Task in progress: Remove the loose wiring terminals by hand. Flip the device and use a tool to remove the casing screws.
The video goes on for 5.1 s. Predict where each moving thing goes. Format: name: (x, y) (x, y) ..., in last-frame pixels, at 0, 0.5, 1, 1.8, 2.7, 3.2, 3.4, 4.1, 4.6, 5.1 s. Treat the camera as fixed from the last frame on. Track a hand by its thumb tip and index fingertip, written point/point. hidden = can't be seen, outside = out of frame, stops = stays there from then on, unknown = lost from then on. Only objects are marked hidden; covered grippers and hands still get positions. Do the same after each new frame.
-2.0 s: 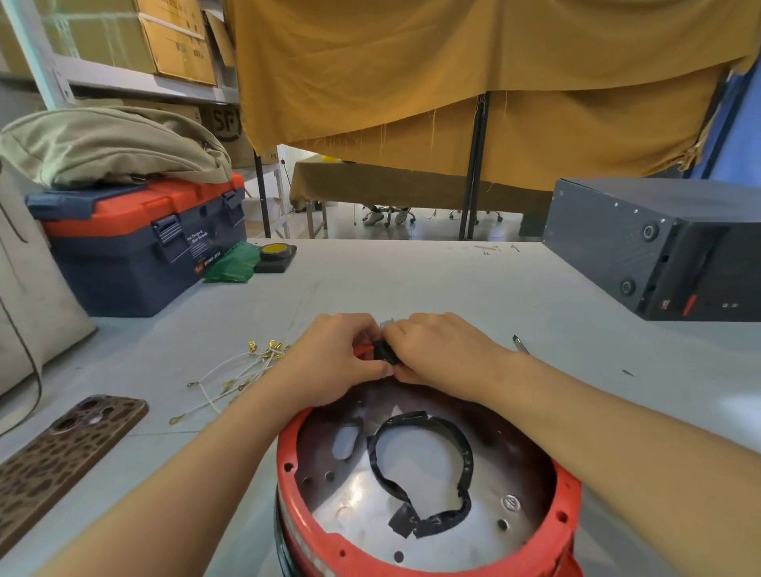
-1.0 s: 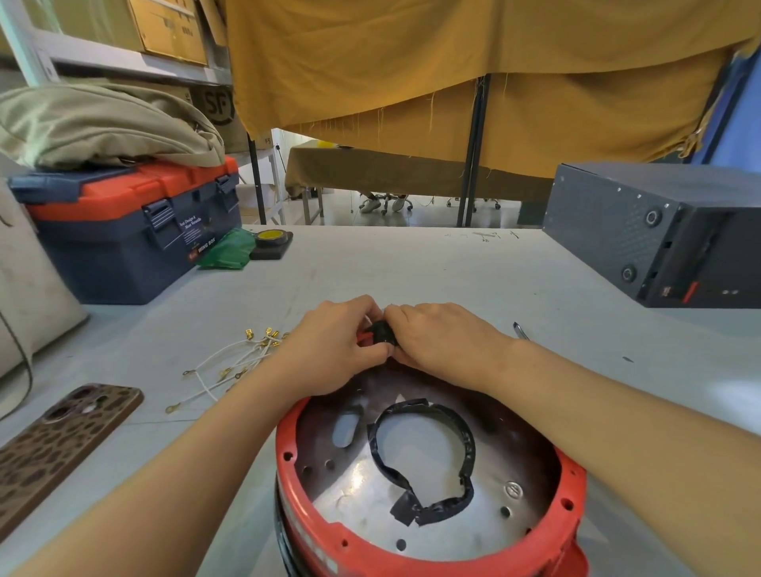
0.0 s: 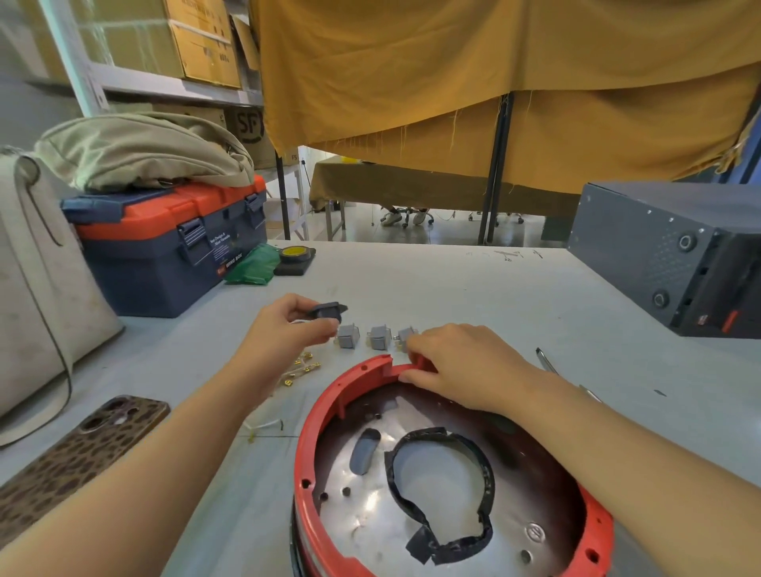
round red and metal appliance base: (445, 490) (443, 480) (441, 478) (432, 472) (458, 363) (456, 419) (445, 435) (445, 421) (443, 421) (449, 429)
small black power socket: (327, 312) (321, 313) (320, 340) (313, 337) stops
slim silver screwdriver: (549, 365) (549, 365) (549, 365) (549, 365) (549, 365) (549, 365) (549, 365) (549, 365) (560, 353) (572, 341)
left hand: (334, 324)/(327, 314) (326, 319)/(330, 297) (324, 319)/(313, 331) (360, 370)/(350, 387) (359, 356)/(377, 360) (359, 282)/(380, 329) (352, 318)/(377, 360) (371, 325)/(383, 318) (355, 316)/(387, 320) (363, 329)/(388, 323)
right hand: (390, 370)/(418, 362) (393, 364)/(415, 358) (392, 359)/(418, 353) (420, 355)/(422, 330) (571, 256)/(542, 281) (367, 349)/(408, 373) (352, 374)/(376, 394) (574, 338)/(558, 332) (586, 396)/(616, 414) (565, 341)/(564, 342)

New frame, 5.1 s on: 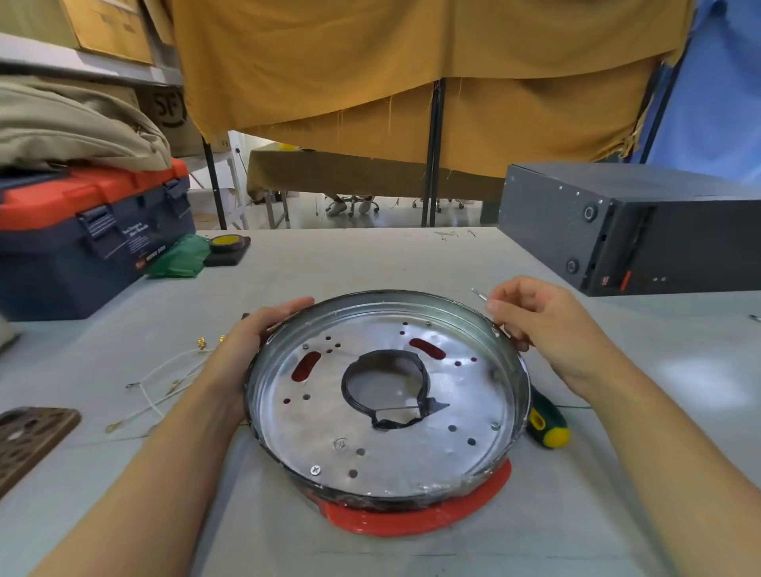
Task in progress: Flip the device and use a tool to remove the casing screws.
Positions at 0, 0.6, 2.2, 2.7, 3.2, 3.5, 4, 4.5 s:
round red and metal appliance base: (386, 399) (400, 411) hidden hidden (411, 417) stops
slim silver screwdriver: (492, 303) (387, 275) (311, 307) stops
left hand: (295, 310)/(321, 301) (304, 326)/(339, 317) unknown
right hand: (487, 304)/(486, 305) (380, 288)/(359, 282) (297, 316)/(315, 327) (298, 313)/(316, 301) (299, 312)/(321, 317) (299, 314)/(327, 324) (301, 301)/(314, 328) (302, 306)/(315, 323)

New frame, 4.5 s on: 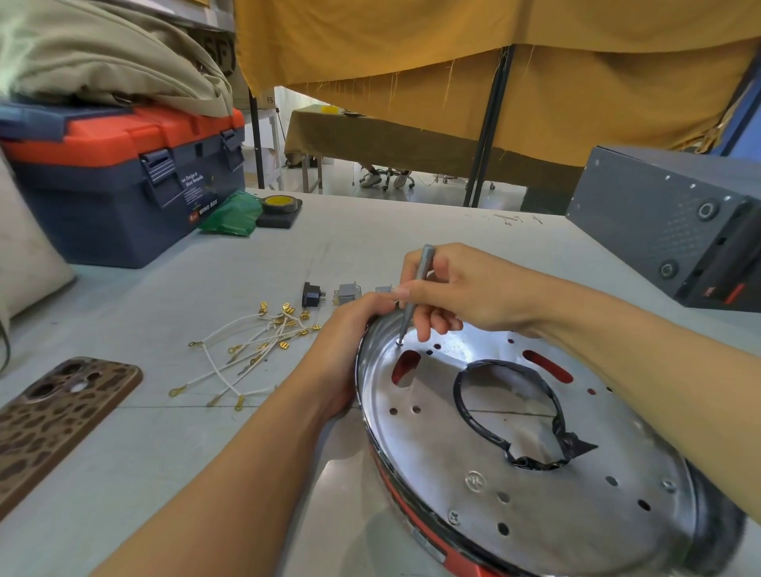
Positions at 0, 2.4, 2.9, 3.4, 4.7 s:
slim silver screwdriver: (414, 293) (419, 290) (418, 290) (421, 291) (429, 295)
right hand: (393, 284)/(407, 306) (394, 285)/(403, 299) (396, 287)/(403, 313) (402, 287)/(408, 296) (415, 290)/(410, 309)

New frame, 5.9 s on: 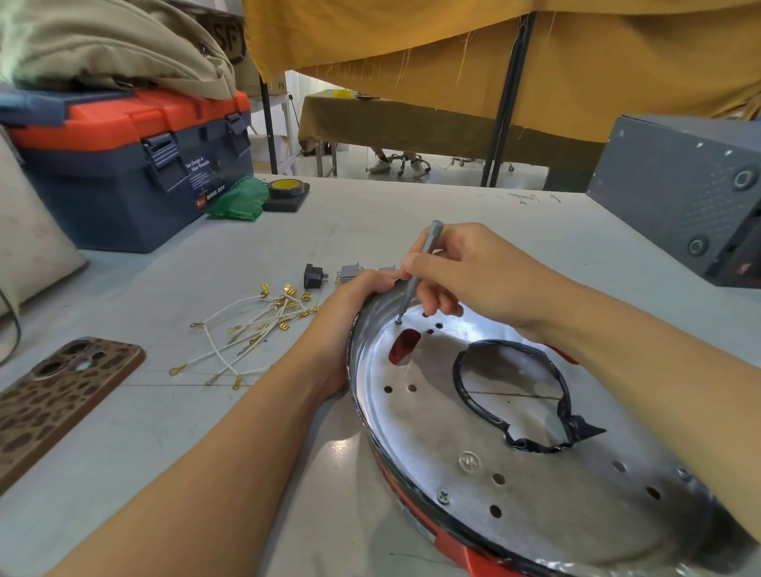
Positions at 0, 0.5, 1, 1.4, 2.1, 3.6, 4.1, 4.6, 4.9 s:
slim silver screwdriver: (419, 270) (421, 270) (417, 270) (421, 270) (424, 272) (431, 275) stops
right hand: (397, 253)/(400, 274) (404, 251)/(405, 275) (389, 243)/(395, 279) (395, 240)/(398, 284) (397, 244)/(401, 289) stops

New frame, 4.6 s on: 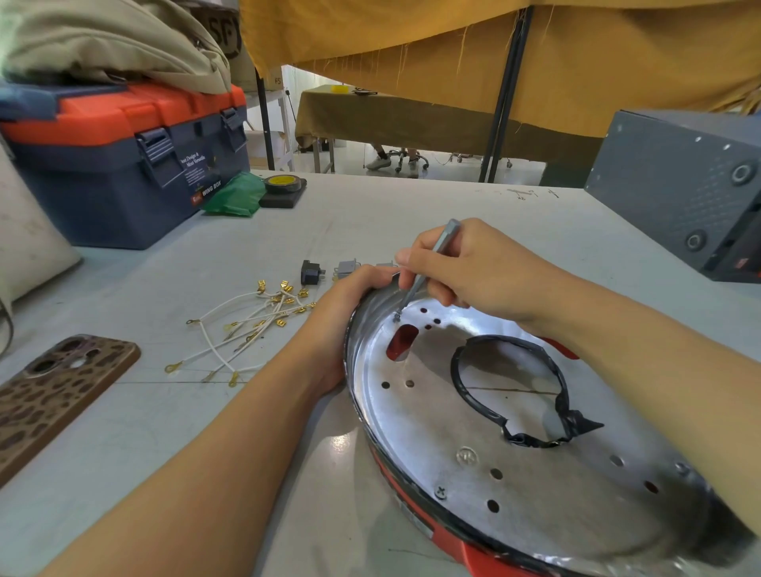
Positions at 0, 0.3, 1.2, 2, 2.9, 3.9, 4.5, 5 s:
slim silver screwdriver: (426, 268) (428, 269) (432, 265) (430, 268) (433, 270) (455, 225) (418, 247) (414, 252)
small silver screw: (396, 316) (397, 317) (400, 313) (402, 315) (402, 316) (387, 262) hidden hidden
left hand: (395, 280)/(418, 300) (384, 294)/(409, 307) (386, 303)/(406, 303) (395, 302)/(397, 304) (398, 301)/(400, 303) (384, 254)/(390, 255) (315, 302)/(326, 301) (311, 317)/(333, 322)
right hand: (395, 247)/(399, 286) (400, 257)/(402, 288) (396, 249)/(402, 286) (407, 261)/(405, 292) (409, 251)/(411, 288) (432, 184)/(421, 242) (386, 238)/(378, 260) (382, 243)/(377, 264)

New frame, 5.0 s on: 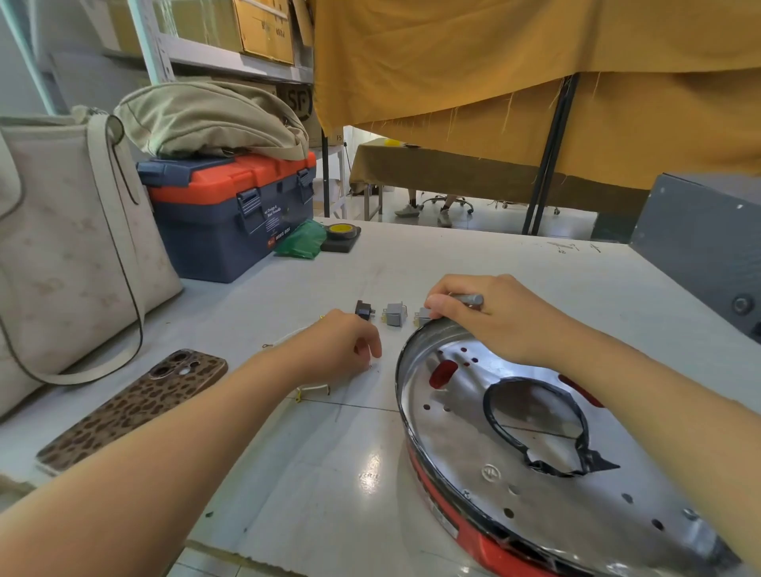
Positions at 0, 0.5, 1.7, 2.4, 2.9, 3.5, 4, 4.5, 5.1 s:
round red and metal appliance base: (539, 437) (538, 435) (528, 432) (539, 437) (540, 446) (546, 450) stops
slim silver screwdriver: (454, 302) (467, 299) (524, 372) (534, 352) (481, 320) (476, 324) (463, 321) (455, 316) (451, 317)
left hand: (362, 350)/(381, 356) (416, 360)/(414, 353) (421, 326)/(410, 332) (417, 350)/(425, 346) (439, 331)/(452, 334) (437, 325)/(452, 336) stops
right hand: (428, 294)/(422, 310) (440, 296)/(431, 308) (492, 371)/(480, 381) (495, 346)/(483, 361) (458, 315)/(453, 341) (457, 322)/(456, 332) (442, 321)/(447, 329) (426, 300)/(463, 324) (432, 308)/(444, 335)

